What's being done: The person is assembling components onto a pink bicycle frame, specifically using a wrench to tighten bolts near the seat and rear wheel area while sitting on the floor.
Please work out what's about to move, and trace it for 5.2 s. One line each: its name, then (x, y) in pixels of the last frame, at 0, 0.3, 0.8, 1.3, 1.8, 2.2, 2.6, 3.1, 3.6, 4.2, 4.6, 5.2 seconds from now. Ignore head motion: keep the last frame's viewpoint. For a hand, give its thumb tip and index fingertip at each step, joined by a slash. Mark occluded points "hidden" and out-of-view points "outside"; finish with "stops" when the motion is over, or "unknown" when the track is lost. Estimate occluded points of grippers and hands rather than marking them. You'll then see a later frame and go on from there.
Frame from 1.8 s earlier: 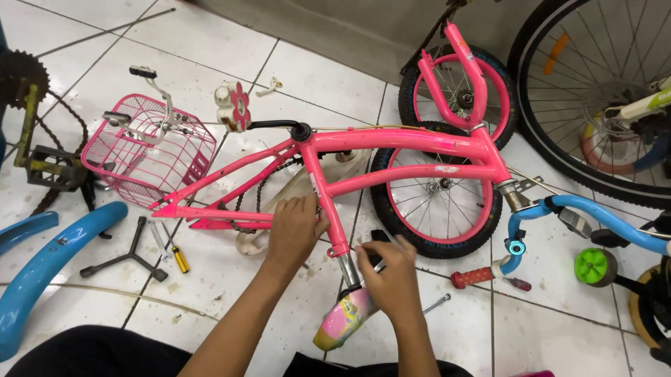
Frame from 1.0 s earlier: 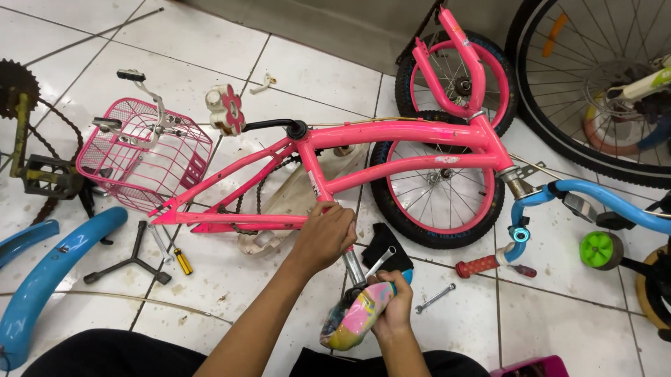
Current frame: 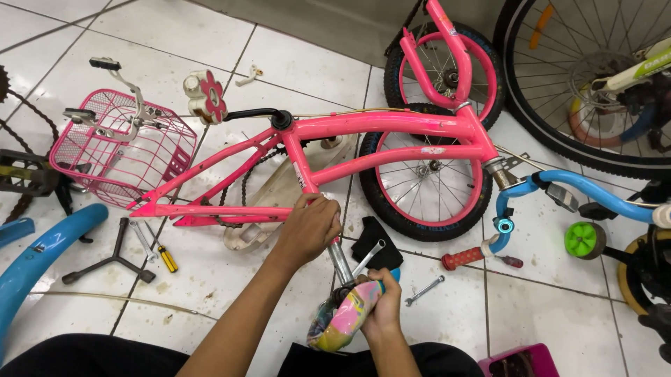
multicoloured bicycle saddle with post: (352, 311) (349, 304) (341, 303) (344, 300) (339, 299) (338, 297) (344, 298) (346, 295) (345, 294) (340, 296) stops
right hand: (375, 275)/(372, 277) (371, 276)/(375, 266) (367, 267)/(367, 264) (368, 272)/(372, 264) (360, 272)/(367, 265) (355, 271)/(365, 268) (368, 264)/(367, 263) (369, 259)/(368, 256) (368, 259)/(366, 256) (358, 265)/(366, 259) (368, 259)/(363, 251) (363, 259)/(362, 254)

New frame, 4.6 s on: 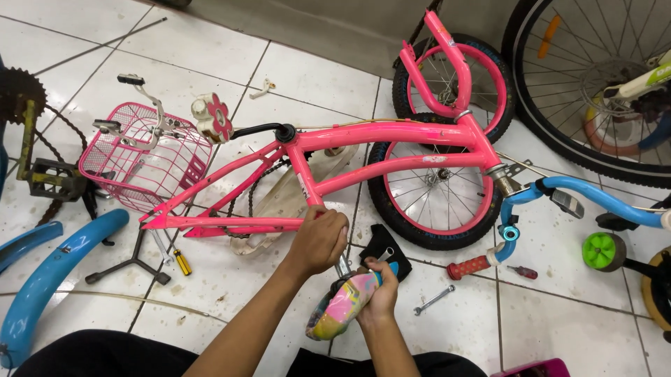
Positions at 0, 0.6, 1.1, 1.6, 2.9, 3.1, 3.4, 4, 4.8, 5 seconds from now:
pink bicycle frame: (311, 191) (309, 193) (310, 192) (310, 190) (310, 195) (310, 195) (310, 195) (330, 197) (318, 191) (311, 190)
multicoloured bicycle saddle with post: (348, 301) (344, 299) (345, 300) (342, 297) (325, 302) stops
small metal bolt: hidden hidden hidden hidden (260, 233) (259, 229) (302, 252) (361, 238) (326, 252) (312, 253)
left hand: (345, 230)/(343, 229) (342, 233)/(343, 232) (343, 232)/(341, 231) (310, 256)/(311, 254) (263, 241)/(269, 237) (263, 237)/(267, 231) (265, 247)/(265, 242) (299, 271)/(293, 266) (277, 253)/(274, 252) (268, 245)/(263, 248)
right hand: (374, 267)/(369, 259) (369, 267)/(368, 262) (370, 263)/(369, 261) (371, 256)/(368, 257) (299, 271)/(298, 258) (298, 270)/(295, 261) (304, 271)/(302, 258) (357, 244)/(361, 235) (331, 252)/(333, 238) (315, 252)/(317, 240)

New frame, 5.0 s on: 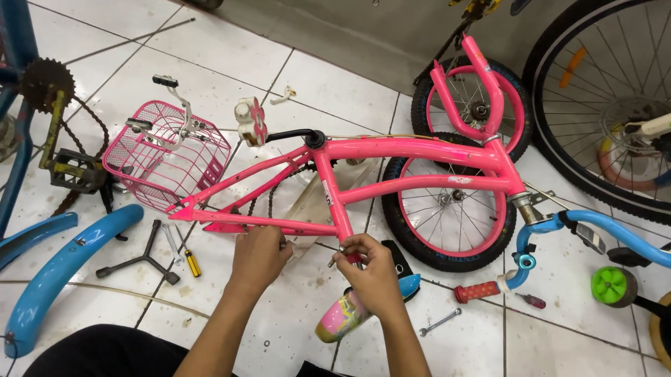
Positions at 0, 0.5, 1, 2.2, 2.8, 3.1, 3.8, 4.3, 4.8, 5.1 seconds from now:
small metal bolt: (333, 261) (338, 257) (337, 251) (335, 241) (324, 272) (337, 263) (341, 262) stops
left hand: (286, 248)/(281, 251) (303, 259)/(297, 255) (308, 277)/(310, 273) (337, 241)/(337, 233) (327, 277)/(322, 271) (336, 270)/(337, 262) (344, 269)/(345, 256) (340, 254)/(335, 241) (335, 260)/(338, 243) (336, 259)/(335, 242)
right hand: (337, 260)/(339, 248) (342, 253)/(344, 242) (341, 253)/(343, 240) (341, 245)/(342, 241) (350, 250)/(346, 242) (350, 250)/(346, 242) (349, 251)/(346, 243) (350, 252)/(346, 242) (346, 270)/(340, 260) (343, 268)/(340, 254)

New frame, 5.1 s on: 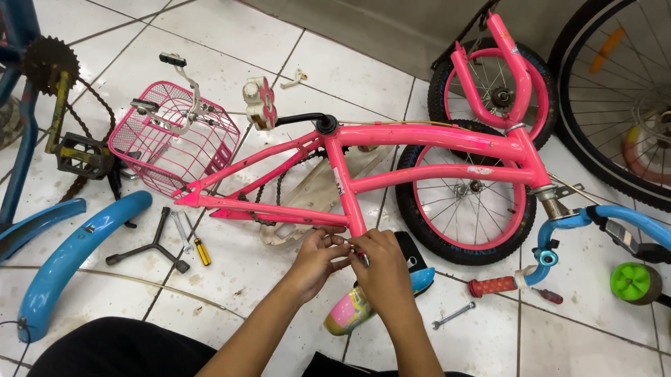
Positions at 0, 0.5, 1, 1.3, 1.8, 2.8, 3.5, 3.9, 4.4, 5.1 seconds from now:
small metal nut: hidden hidden hidden (326, 266) (347, 247) (348, 241) (354, 249) stops
left hand: (345, 249)/(344, 231) (329, 250)/(340, 229) (315, 281)/(318, 265) (328, 272)/(322, 264) (346, 238)/(352, 240) (350, 240)/(353, 242) (342, 250)/(350, 238) (344, 252)/(354, 239) (346, 252)/(351, 239) (349, 253)/(351, 242)

